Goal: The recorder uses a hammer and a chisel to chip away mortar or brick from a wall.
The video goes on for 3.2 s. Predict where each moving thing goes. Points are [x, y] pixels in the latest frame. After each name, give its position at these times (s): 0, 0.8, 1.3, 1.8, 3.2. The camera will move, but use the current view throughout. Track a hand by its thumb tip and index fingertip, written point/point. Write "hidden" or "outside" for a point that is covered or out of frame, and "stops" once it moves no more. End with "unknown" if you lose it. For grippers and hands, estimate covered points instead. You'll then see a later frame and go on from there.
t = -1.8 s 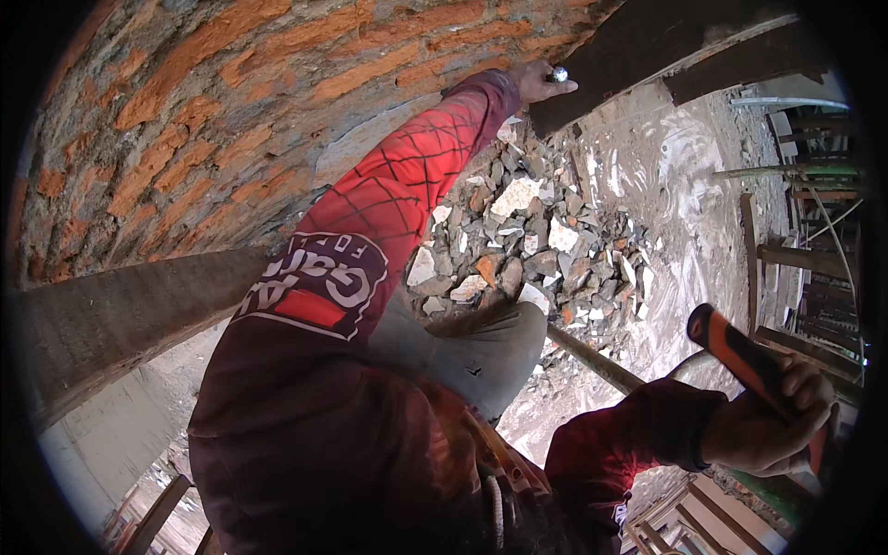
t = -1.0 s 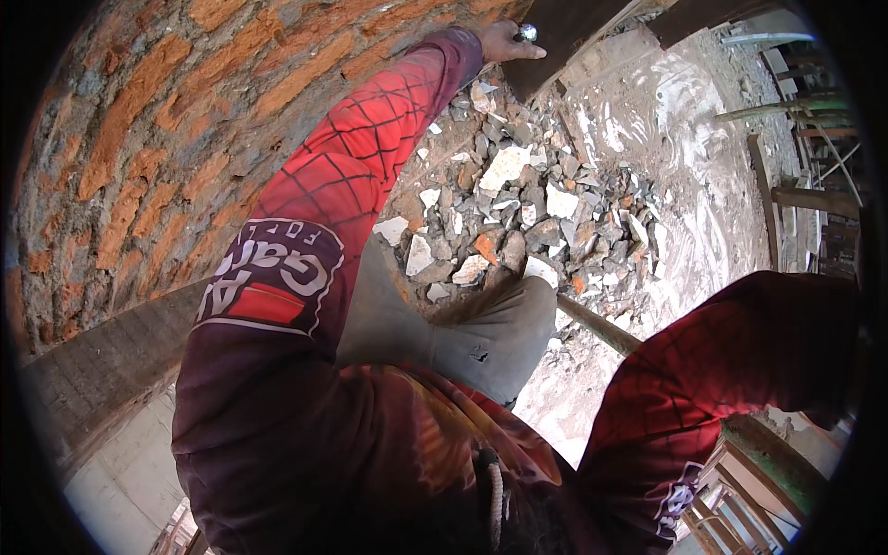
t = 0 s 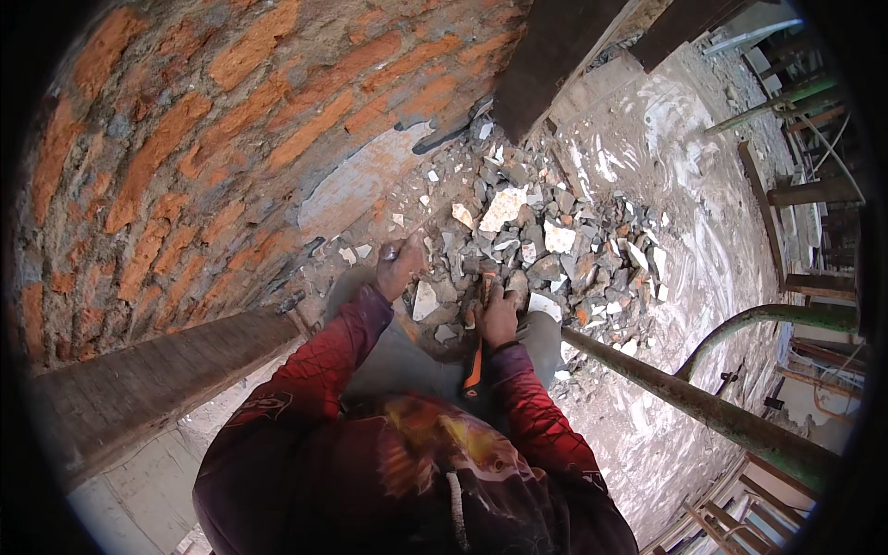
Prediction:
hammer with orange and black handle: [481, 319] [458, 295] [458, 295] [458, 295] [481, 341]
steel chisel: [405, 243] [374, 275] [371, 276] [368, 274] [369, 235]
left hand: [416, 240]/[411, 267] [377, 263]/[391, 280] [376, 261]/[389, 278] [375, 258]/[388, 277] [360, 199]/[367, 228]
right hand: [482, 299]/[499, 289] [503, 99]/[487, 106] [444, 172]/[442, 192] [468, 145]/[478, 123] [477, 305]/[472, 311]

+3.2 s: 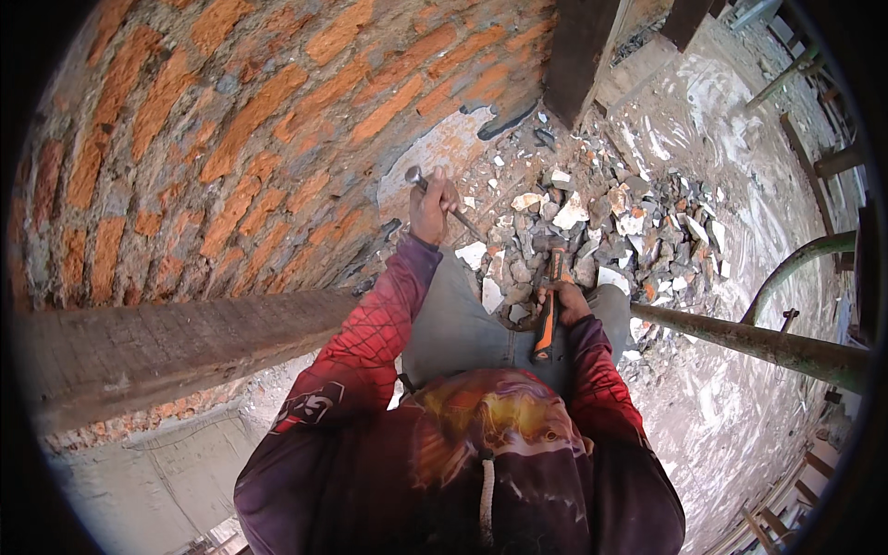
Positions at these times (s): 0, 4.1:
steel chisel: [444, 203] [406, 66]
left hand: [434, 169]/[441, 197] [443, 38]/[430, 63]

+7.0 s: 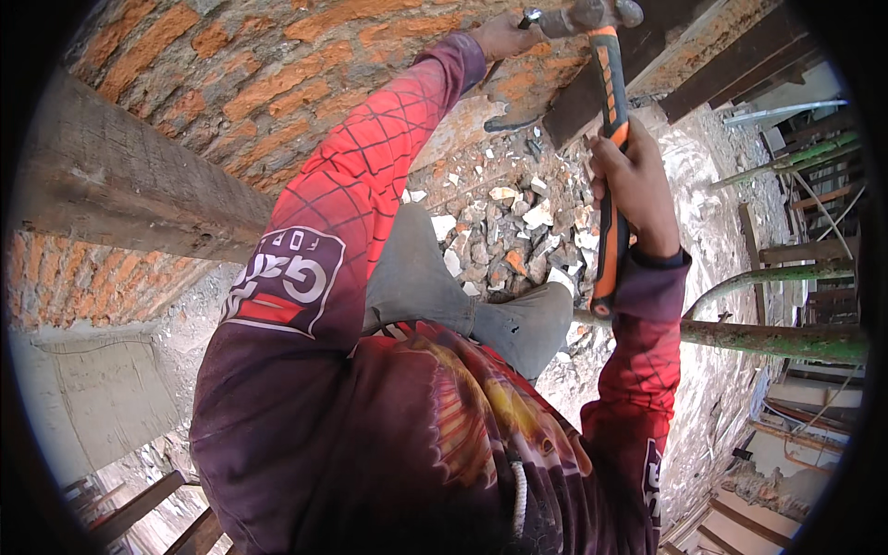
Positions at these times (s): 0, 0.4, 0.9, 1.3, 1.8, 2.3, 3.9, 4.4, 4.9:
hammer with orange and black handle: [616, 139] [608, 175] [598, 207] [503, 293] [501, 292] [500, 291] hidden [506, 287] [506, 287]
steel chisel: [511, 39] [512, 42] [491, 45] [496, 43] [504, 146] [483, 38] hidden hidden [392, 16]
long orange-stained plaster slab: hidden hidden hidden hidden hidden hidden [450, 192] [558, 220] [636, 283]
left hand: [551, 27]/[542, 30] [551, 27]/[540, 35] [524, 28]/[518, 38] outside/[527, 8] [542, 192]/[513, 179] outside/[490, 19] unknown

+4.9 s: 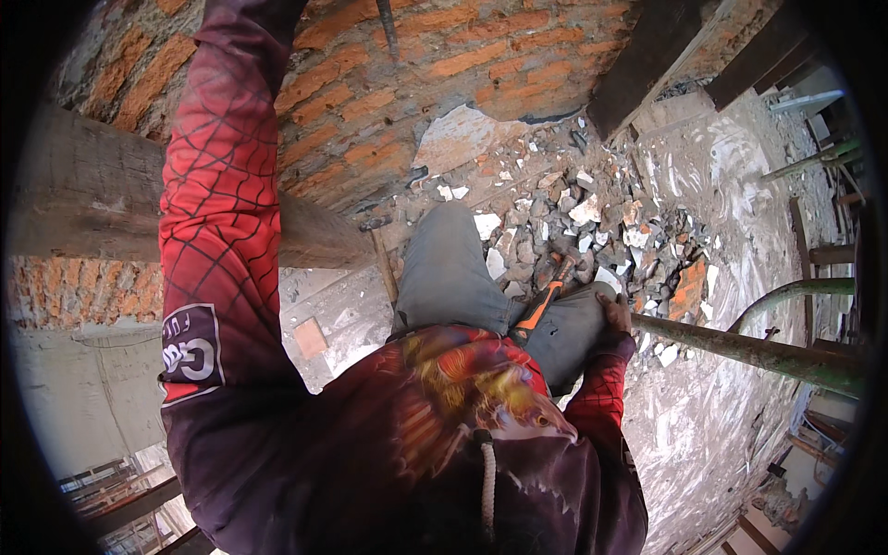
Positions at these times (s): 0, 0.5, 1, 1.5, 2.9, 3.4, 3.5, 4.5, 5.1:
hammer with orange and black handle: [551, 289] [543, 293] [558, 288] [798, 394] [777, 456] [572, 282] [711, 352] hidden hidden
steel chisel: [386, 19] [409, 49] [389, 65] [460, 100] [448, 86] [447, 69] stops
left hand: outside [438, 16]/[438, 21] [398, 12]/[407, 46] [501, 102]/[487, 106] [491, 32]/[485, 57] [483, 21]/[483, 24] [480, 22]/[479, 23] [477, 21]/[476, 35] [473, 21]/[472, 32]
right hand: [600, 292]/[618, 289] [538, 278]/[561, 265] [562, 255]/[562, 257] unknown

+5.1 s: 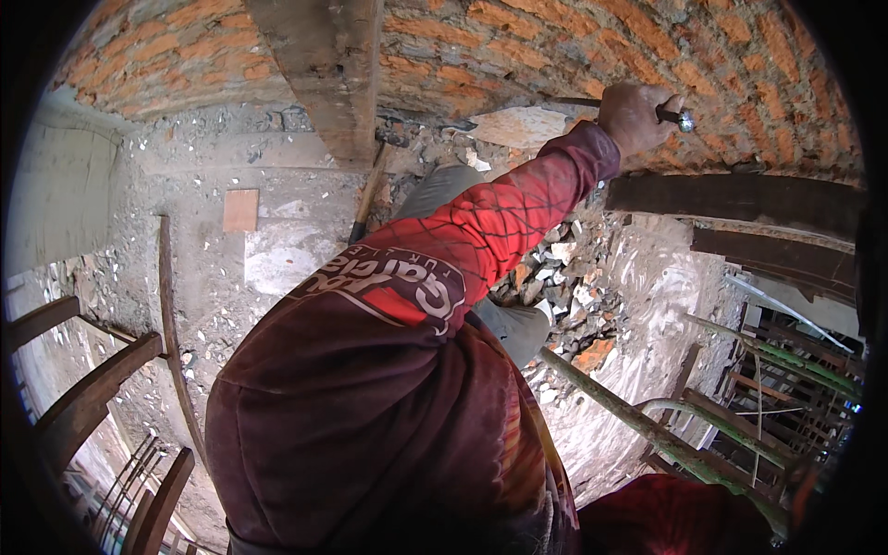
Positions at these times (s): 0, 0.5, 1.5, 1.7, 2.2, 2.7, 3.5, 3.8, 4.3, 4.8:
hammer with orange and black handle: hidden [724, 385] [741, 356] [745, 347] [517, 323] [525, 310] stops
steel chisel: [624, 107] [626, 108] [634, 100] [621, 90] [562, 188] [475, 189] [416, 228] [425, 240] [481, 166] [614, 107]
orange and gray plaster chunk: hidden hidden hidden hidden hidden [511, 197] [501, 228] [545, 257] [619, 340] [619, 340]
left hand: [679, 112]/[666, 112] [682, 113]/[671, 112] [668, 140]/[645, 125] [653, 125]/[632, 114] [572, 251]/[558, 227] [517, 194]/[483, 186] [450, 271]/[429, 257] [451, 269]/[431, 254] [523, 148]/[497, 156] [648, 95]/[621, 103]

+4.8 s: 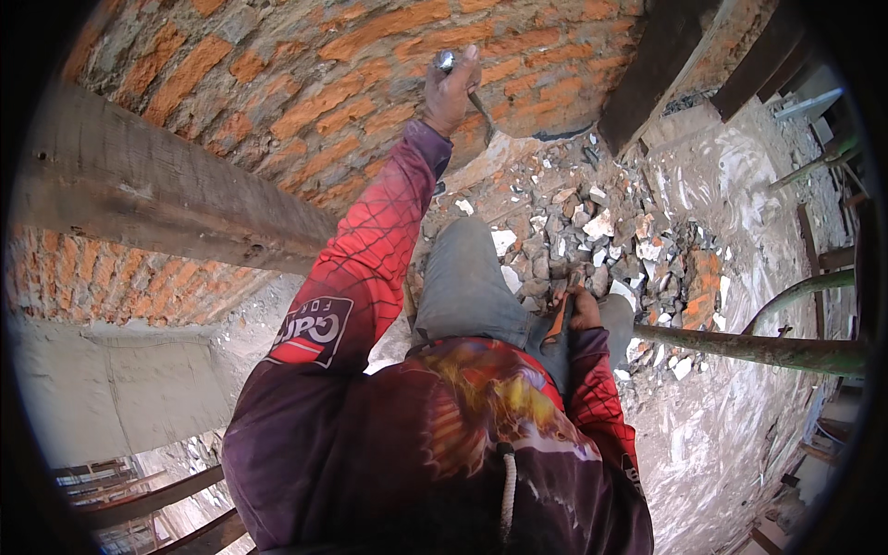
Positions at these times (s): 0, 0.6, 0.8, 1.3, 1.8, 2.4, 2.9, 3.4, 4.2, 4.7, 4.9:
hammer with orange and black handle: [562, 308] [788, 215] [764, 102] [782, 188] [835, 214] [725, 220] [456, 250] [789, 147] [595, 192] [462, 232] [816, 230]
steel chisel: [465, 89] [543, 47] [567, 53] [520, 77] [527, 96] [492, 99] [513, 102] [518, 108] [509, 114] [525, 133] [498, 106]
left hand: [473, 51]/[468, 80] [579, 44]/[552, 57] [594, 55]/[572, 56] [554, 53]/[532, 70] [568, 99]/[548, 101] [530, 89]/[518, 97] [545, 101]/[528, 106] [547, 112]/[524, 114] [545, 111]/[532, 103] [556, 137]/[546, 128] [533, 97]/[518, 105]
right hand: [567, 287]/[564, 287] [797, 203]/[786, 154] [763, 68]/[743, 73] [763, 170]/[757, 158] [811, 173]/[791, 141] unknown

